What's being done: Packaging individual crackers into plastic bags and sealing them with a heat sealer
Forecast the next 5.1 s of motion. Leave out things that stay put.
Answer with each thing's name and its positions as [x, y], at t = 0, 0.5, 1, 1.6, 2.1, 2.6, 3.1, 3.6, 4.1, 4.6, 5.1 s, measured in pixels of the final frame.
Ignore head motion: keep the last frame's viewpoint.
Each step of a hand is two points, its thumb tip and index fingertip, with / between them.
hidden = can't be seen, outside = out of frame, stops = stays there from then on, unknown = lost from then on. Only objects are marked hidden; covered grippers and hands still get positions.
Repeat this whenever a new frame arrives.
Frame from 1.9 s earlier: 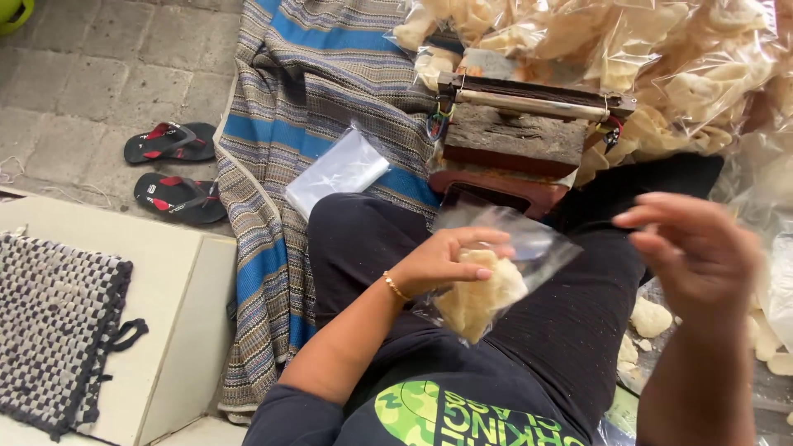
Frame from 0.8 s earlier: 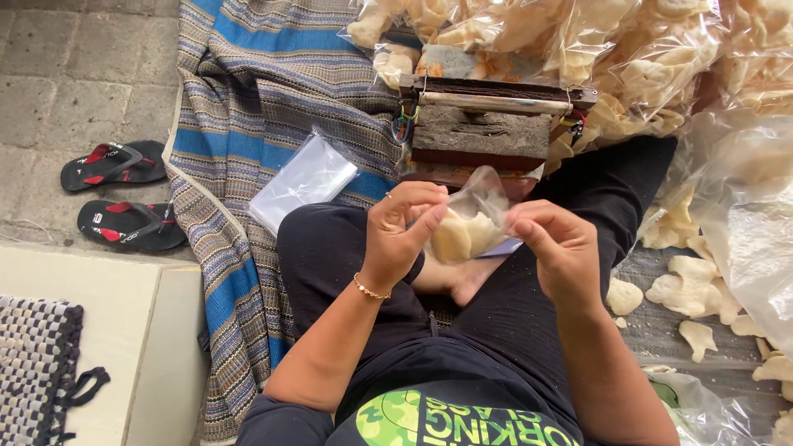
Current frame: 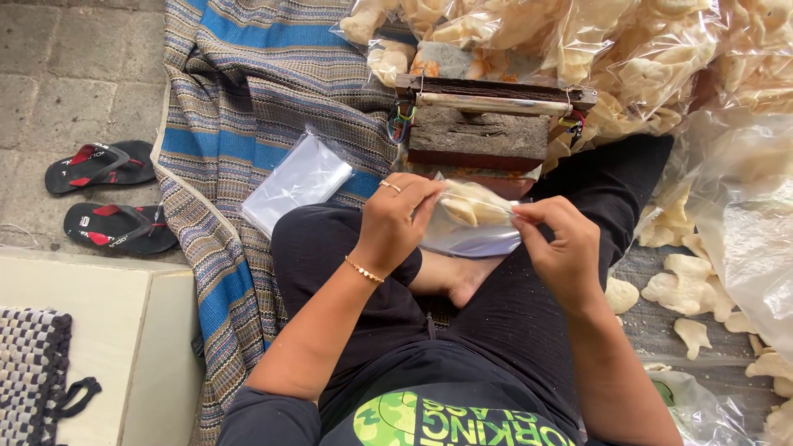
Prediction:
clear bag of crackers: [475, 208] [480, 168] [482, 165] [474, 190] [461, 275] [427, 291] [435, 302] [449, 346] [464, 272] hidden hidden
left hand: [434, 190]/[441, 187] [454, 119]/[455, 122] [452, 114]/[451, 119] [448, 146]/[451, 148] [458, 260]/[456, 261] [381, 251]/[389, 255] [406, 306]/[418, 252] [425, 376]/[429, 338] [338, 282]/[344, 231] [387, 275]/[381, 254] [462, 247]/[454, 220]
right hand: [516, 217]/[518, 209] [530, 123]/[532, 125] [531, 119]/[533, 121] [530, 149]/[535, 144] [477, 259]/[473, 249] [559, 265]/[540, 272] [445, 339]/[447, 287] [465, 362]/[450, 350] [500, 292]/[470, 259] [626, 255]/[647, 236] [621, 327]/[622, 317]

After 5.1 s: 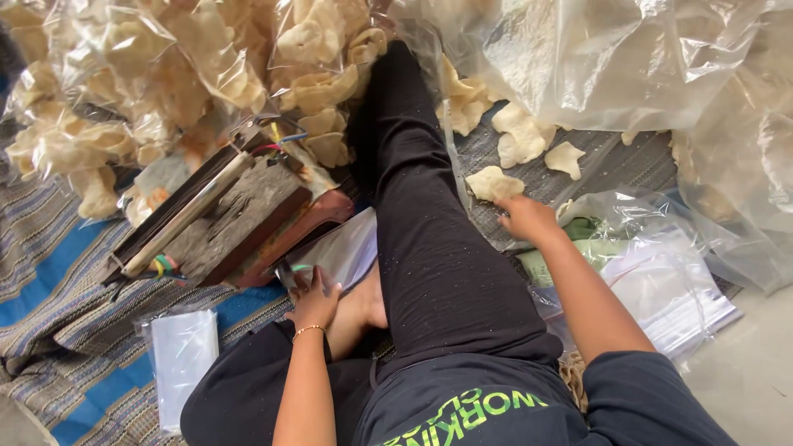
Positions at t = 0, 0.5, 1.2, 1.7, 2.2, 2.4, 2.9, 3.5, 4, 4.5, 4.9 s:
clear plastic cracker bag: hidden [328, 261] [322, 272] [315, 340] [308, 349] [289, 374] [325, 354] [280, 345] [298, 336] [282, 343] [259, 349]
stack of large pale crackers: [520, 134] [515, 133] [500, 189] [516, 196] [484, 195] [496, 183] [361, 297] [337, 326] [335, 324] [326, 318] [300, 325]
left hand: [339, 283]/[317, 267] [308, 284]/[298, 272] [299, 298]/[284, 295] [249, 344]/[254, 333] [271, 360]/[257, 340] [257, 371]/[262, 368] [302, 347]/[313, 339] [307, 338]/[302, 317] [325, 336]/[319, 315] [307, 346]/[299, 322] [277, 351]/[266, 333]
right hand: [501, 218]/[498, 206] [515, 134]/[544, 124] [520, 206]/[511, 202] [527, 190]/[524, 188] [486, 215]/[489, 211] [503, 204]/[506, 201] [393, 309]/[369, 291] [364, 330]/[338, 328] [342, 331]/[329, 332] [334, 326]/[325, 322] [311, 364]/[275, 339]

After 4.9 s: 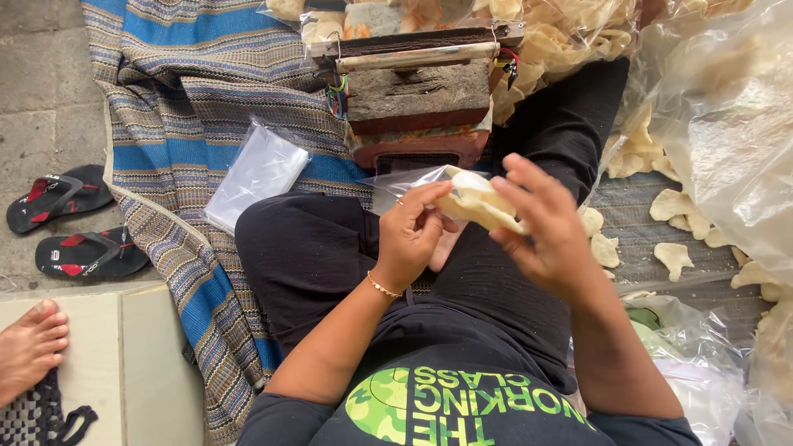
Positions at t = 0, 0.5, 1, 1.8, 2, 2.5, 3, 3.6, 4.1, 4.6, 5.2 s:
clear plastic cracker bag: [428, 196] [467, 233] [487, 246] [448, 266] [470, 260] [469, 259] [476, 259] [465, 248] [444, 246] [443, 242] [430, 222]
stack of large pale crackers: [478, 202] [473, 234] [490, 243] [448, 272] [468, 269] [466, 265] [473, 266] [462, 255] [442, 252] [441, 247] [427, 232]
bunch of rounded pale crackers: [590, 221] [590, 221] [590, 221] [590, 221] [590, 221] [590, 221] [587, 227] [593, 195] [601, 189] [617, 171] [651, 197]
left hand: [436, 209]/[448, 187] [449, 242]/[474, 200] [484, 268]/[492, 226] [480, 220]/[497, 187] [481, 240]/[478, 182] [469, 275]/[467, 231] [467, 268]/[469, 234] [458, 260]/[455, 222] [444, 256]/[436, 219] [441, 252]/[432, 214] [430, 244]/[415, 196]
right hand: [488, 231]/[487, 191] [489, 237]/[483, 223] [506, 228]/[493, 202] [488, 252]/[500, 254] [495, 242]/[506, 243] [620, 216]/[626, 209] [613, 233]/[619, 227] [596, 200]/[604, 202] [605, 173]/[621, 183] [616, 176]/[615, 180] [643, 204]/[662, 196]

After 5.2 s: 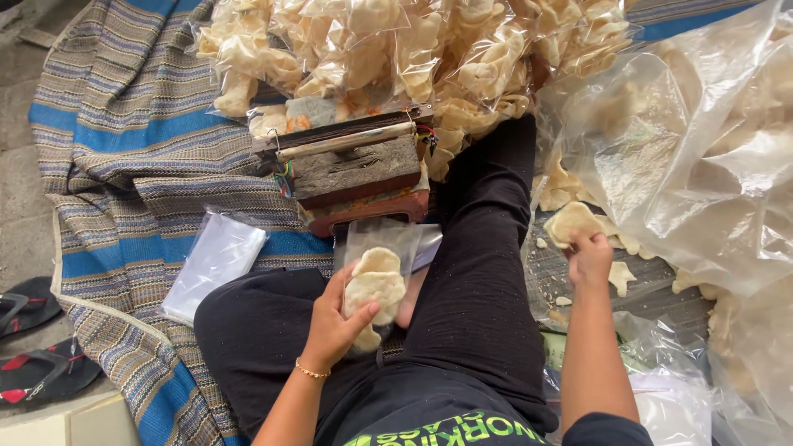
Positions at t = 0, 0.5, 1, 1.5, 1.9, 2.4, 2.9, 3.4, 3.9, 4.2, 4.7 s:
clear plastic cracker bag: [375, 282] [414, 269] [438, 315] [437, 335] [422, 350] [422, 350] [457, 334] [451, 317] [457, 294] [441, 283] [455, 277]
stack of large pale crackers: [374, 292] [400, 281] [424, 329] [429, 355] hidden hidden hidden hidden hidden hidden hidden
bunch of rounded pale crackers: [574, 225] [471, 253] [465, 279] [450, 307] [429, 329] [428, 340] [459, 328] hidden hidden hidden hidden
small pale cracker: hidden hidden hidden hidden hidden hidden hidden hidden hidden [569, 297] [542, 237]
left hand: [378, 304]/[359, 260] [418, 300]/[402, 247] [436, 348]/[425, 273] [440, 358]/[435, 295] [430, 335]/[430, 292] [432, 317]/[440, 290] [472, 326]/[478, 291] [451, 295]/[452, 278] [449, 285]/[437, 252] [440, 279]/[426, 242] [455, 303]/[444, 254]
right hand: [569, 233]/[583, 223] [474, 253]/[478, 242] [481, 274]/[473, 268] [467, 298]/[458, 291] [444, 319]/[446, 320] [446, 327]/[445, 325] [482, 334]/[485, 329] [596, 245]/[598, 237] [585, 251]/[587, 238] [577, 288]/[573, 285] [533, 250]/[545, 227]

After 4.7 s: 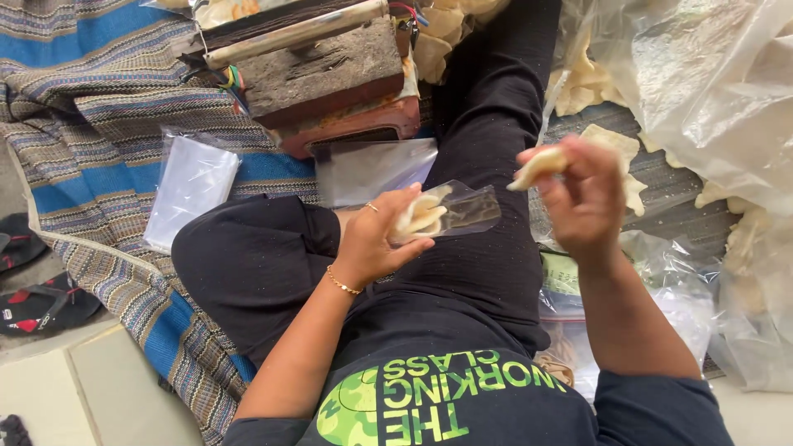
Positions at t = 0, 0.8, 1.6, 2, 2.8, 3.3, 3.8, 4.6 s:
clear plastic cracker bag: [434, 216] [418, 231] [417, 233] [416, 240] [401, 229] [401, 211] [395, 225] [357, 183]
small pale cracker: [540, 166] [434, 212] [426, 210] [420, 215] hidden hidden hidden hidden
left hand: [434, 243]/[421, 189] [435, 225]/[434, 178] [432, 234]/[433, 187] [427, 236]/[433, 198] [394, 233]/[402, 184] [354, 201]/[358, 200] [341, 207]/[346, 197] [312, 180]/[319, 175]
right hand: [528, 182]/[546, 153] [438, 233]/[431, 209] [448, 220]/[451, 217] [443, 219]/[446, 218] [450, 200]/[446, 201] [454, 196]/[457, 198] [455, 209]/[450, 213] [405, 179]/[402, 177]

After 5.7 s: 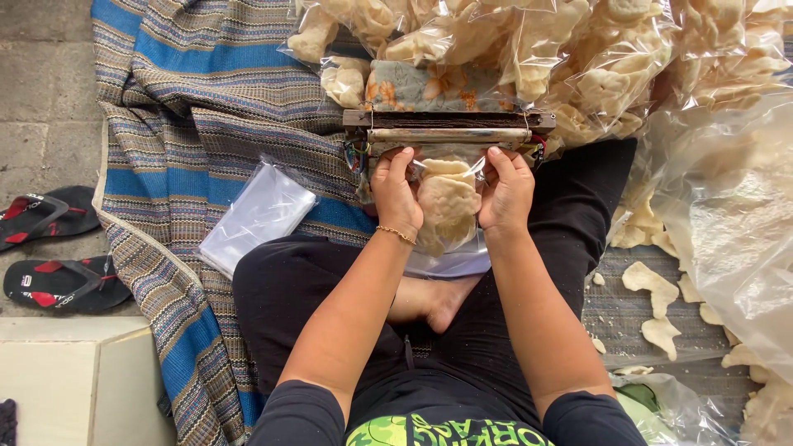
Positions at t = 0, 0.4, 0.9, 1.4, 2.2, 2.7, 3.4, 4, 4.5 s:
clear plastic cracker bag: [447, 202] [448, 200] [451, 229] [459, 337] [542, 365] [560, 402] [764, 32] hidden hidden
empty clear plastic bag: hidden hidden hidden hidden hidden [501, 269] [501, 269] [472, 243] [472, 248]
left hand: [409, 149]/[406, 155] [410, 147]/[405, 150] [418, 191]/[418, 191] [424, 298]/[424, 303] [554, 368]/[537, 283] [562, 407]/[581, 356] [438, 263]/[435, 249] [415, 245]/[415, 227] [410, 252]/[409, 237]
right hand: [492, 148]/[494, 153] [492, 147]/[496, 151] [500, 188]/[504, 183] [512, 317]/[507, 299] [529, 405]/[554, 352] [572, 423]/[556, 365] [714, 293]/[701, 212] [715, 329]/[709, 324] [722, 295]/[722, 297]

